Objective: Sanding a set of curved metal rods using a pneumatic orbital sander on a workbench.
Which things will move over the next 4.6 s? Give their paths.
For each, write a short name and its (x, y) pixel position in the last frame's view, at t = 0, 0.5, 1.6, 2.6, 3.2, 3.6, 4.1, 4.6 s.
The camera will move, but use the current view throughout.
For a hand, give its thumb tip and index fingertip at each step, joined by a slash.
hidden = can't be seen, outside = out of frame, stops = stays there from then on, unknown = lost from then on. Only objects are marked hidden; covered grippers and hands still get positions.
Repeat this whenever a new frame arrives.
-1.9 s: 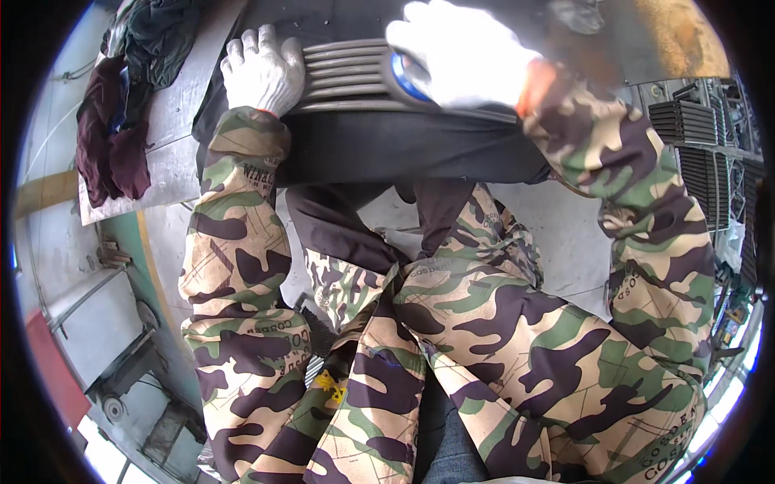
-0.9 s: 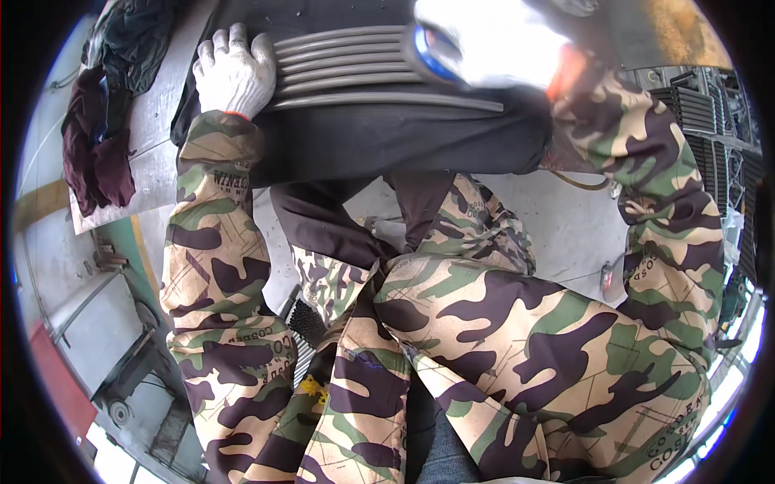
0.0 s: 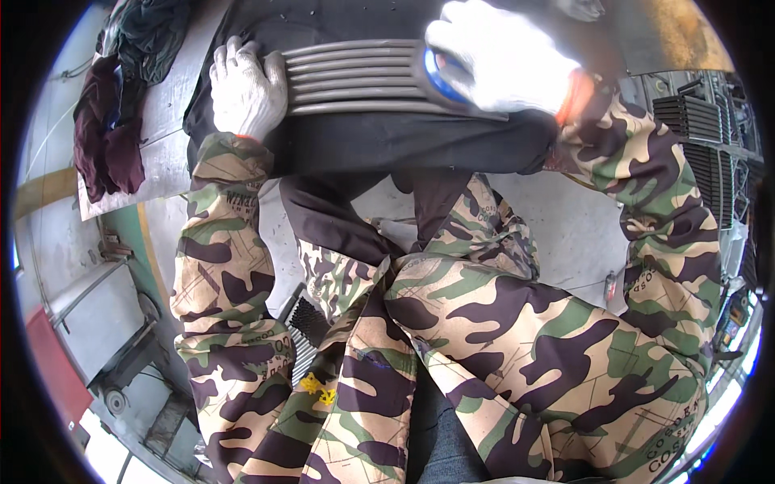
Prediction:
blue and orange pneumatic orbital sander: (448, 77) (424, 49) (353, 78) (442, 80) (422, 45) (535, 18) (484, 84) (464, 78)
set of grey metal rods: (369, 76) (374, 75) (370, 96) (372, 81) (378, 92) (376, 95) (367, 104) (399, 80)
left hand: (275, 53)/(259, 39) (278, 50)/(263, 34) (289, 60)/(269, 38) (274, 51)/(258, 36) (285, 74)/(265, 50) (302, 90)/(273, 58) (290, 93)/(262, 63) (325, 62)/(291, 35)
right hand: (449, 56)/(453, 38) (424, 35)/(430, 19) (354, 52)/(354, 36) (448, 68)/(445, 49) (421, 26)/(423, 9) (545, 6)/outside (495, 73)/(492, 48) (463, 69)/(463, 48)

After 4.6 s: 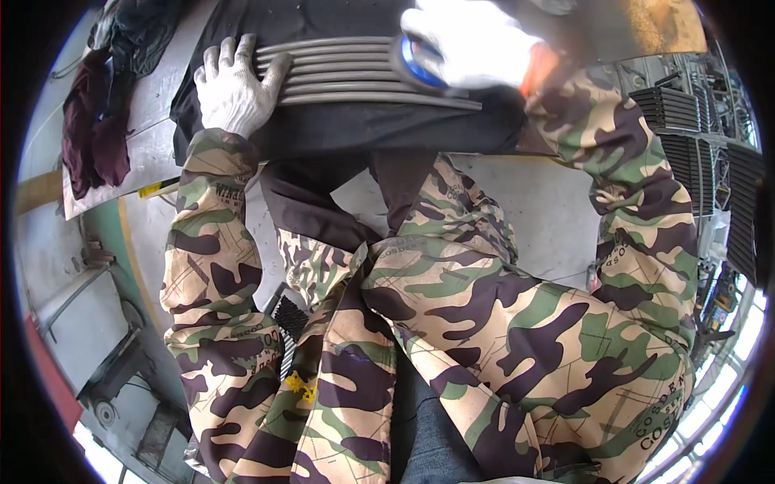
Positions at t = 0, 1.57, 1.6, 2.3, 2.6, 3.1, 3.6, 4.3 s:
blue and orange pneumatic orbital sander: (423, 62) (377, 73) (378, 66) (397, 81) (431, 98) (429, 97) (416, 97) (379, 108)
set of grey metal rods: (357, 70) (335, 76) (336, 75) (343, 66) (337, 65) (346, 79) (330, 88) (329, 90)
left hand: (282, 58)/(248, 33) (245, 67)/(222, 45) (248, 65)/(226, 43) (249, 54)/(242, 36) (241, 57)/(236, 38) (249, 69)/(225, 48) (249, 79)/(227, 54) (252, 84)/(231, 55)
right hand: (421, 52)/(420, 32) (376, 60)/(376, 42) (376, 55)/(376, 38) (397, 64)/(399, 44) (434, 90)/(440, 73) (430, 86)/(431, 67) (429, 91)/(418, 74) (386, 95)/(372, 78)

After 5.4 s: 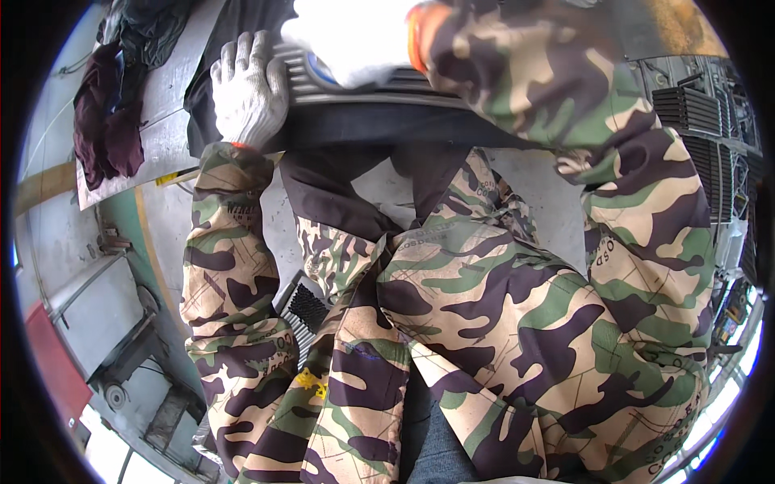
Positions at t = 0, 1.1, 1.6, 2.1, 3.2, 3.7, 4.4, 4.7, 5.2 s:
blue and orange pneumatic orbital sander: (325, 67) (445, 37) (599, 27) (613, 66) (629, 37) stops
set of grey metal rods: (369, 88) (373, 72) (372, 78) (356, 82) (352, 60) (367, 69) (369, 60) (362, 59) (371, 40)
black cloth bench cover: (369, 121) (369, 121) (369, 121) (369, 121) (369, 121) (369, 121) (369, 121) (369, 121) outside
left hand: (279, 61)/(269, 34) (272, 60)/(255, 38) (307, 115)/(270, 45) (296, 121)/(253, 55) (314, 102)/(264, 38) (301, 117)/(259, 54) (293, 115)/(258, 54) (289, 115)/(254, 57) (292, 53)/(264, 22)
right hand: (329, 48)/(317, 34) (439, 16)/(440, 0) (604, 21)/(608, 9) (610, 49)/(614, 43) (417, 92)/(410, 32) (499, 99)/(506, 88) (492, 80)/(490, 50) (479, 88)/(470, 71) (525, 88)/(528, 61)

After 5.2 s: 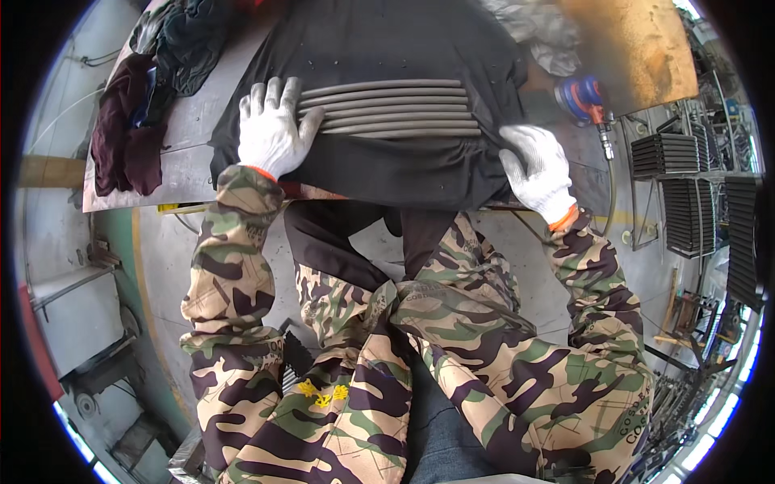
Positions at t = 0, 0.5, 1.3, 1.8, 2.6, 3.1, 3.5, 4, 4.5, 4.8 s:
set of grey metal rods: (378, 109) (355, 95) (363, 94) (363, 90) (366, 91) (373, 84) (365, 86) (383, 79) (364, 95) (386, 91)
black cloth bench cover: (381, 67) (367, 49) (367, 49) (367, 49) (367, 49) (377, 45) (380, 38) stops
left hand: (312, 112)/(290, 78) (315, 157)/(286, 104) (307, 126)/(280, 71) (304, 118)/(273, 71) (323, 111)/(286, 62) (301, 110)/(273, 67) (295, 108)/(273, 67) (284, 103)/(260, 63) (288, 111)/(264, 69) (291, 111)/(260, 69)
right hand: (502, 153)/(504, 130) (414, 96)/(411, 55) (448, 65)/(443, 42) (539, 103)/(546, 79) (550, 76)/(538, 38) (509, 110)/(514, 81) (490, 84)/(481, 41) (288, 116)/(276, 89) (460, 104)/(440, 63) (326, 117)/(308, 81)

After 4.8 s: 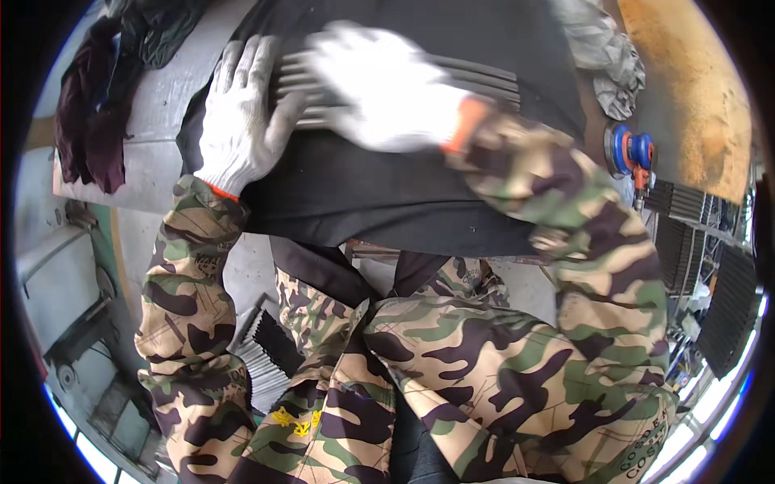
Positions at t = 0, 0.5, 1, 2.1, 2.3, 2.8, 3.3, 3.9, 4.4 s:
set of grey metal rods: (406, 90) (389, 85) (424, 77) (385, 82) (383, 82) (410, 74) (377, 76) (404, 76) (378, 81)
left hand: (288, 99)/(255, 42) (287, 76)/(259, 36) (274, 63)/(253, 33) (272, 71)/(254, 35) (268, 66)/(249, 31) (284, 48)/(269, 10) (267, 66)/(252, 25) (262, 90)/(254, 47) (281, 73)/(275, 37)
right hand: (328, 110)/(313, 63) (435, 90)/(429, 48) (284, 128)/(286, 85) (445, 130)/(432, 72) (509, 147)/(501, 91) (305, 136)/(299, 74) (396, 128)/(383, 63) (285, 108)/(281, 61) (428, 94)/(431, 45)

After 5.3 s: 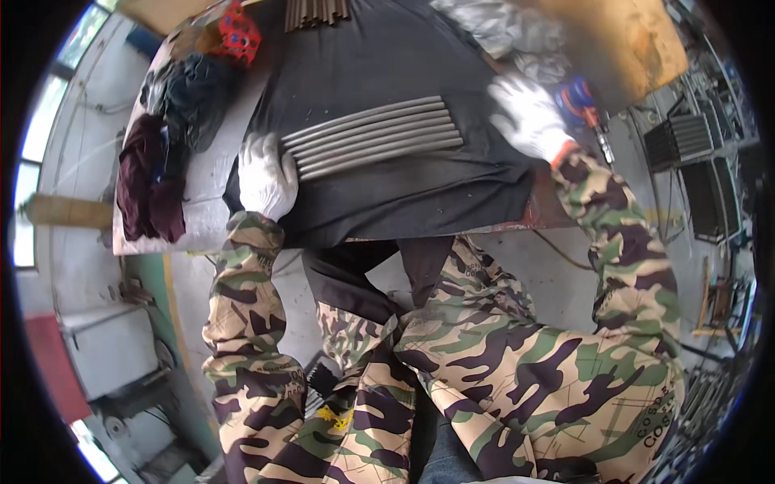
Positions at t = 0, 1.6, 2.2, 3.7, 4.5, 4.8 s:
set of grey metal rods: (367, 137) (351, 144) hidden (342, 149) (341, 164) (361, 154)
crumpled light grey rag: (509, 33) (454, 74) (390, 111) (433, 102) (413, 126) (470, 88)
left hand: (283, 156)/(271, 133) (316, 147)/(291, 121) (285, 152)/(262, 126) (300, 176)/(272, 145) (293, 177)/(266, 142) (294, 177)/(271, 141)
right hand: (494, 117)/(491, 88) outside (301, 175)/(278, 139) (376, 154)/(362, 123) (450, 143)/(435, 110) (529, 56)/(520, 47)

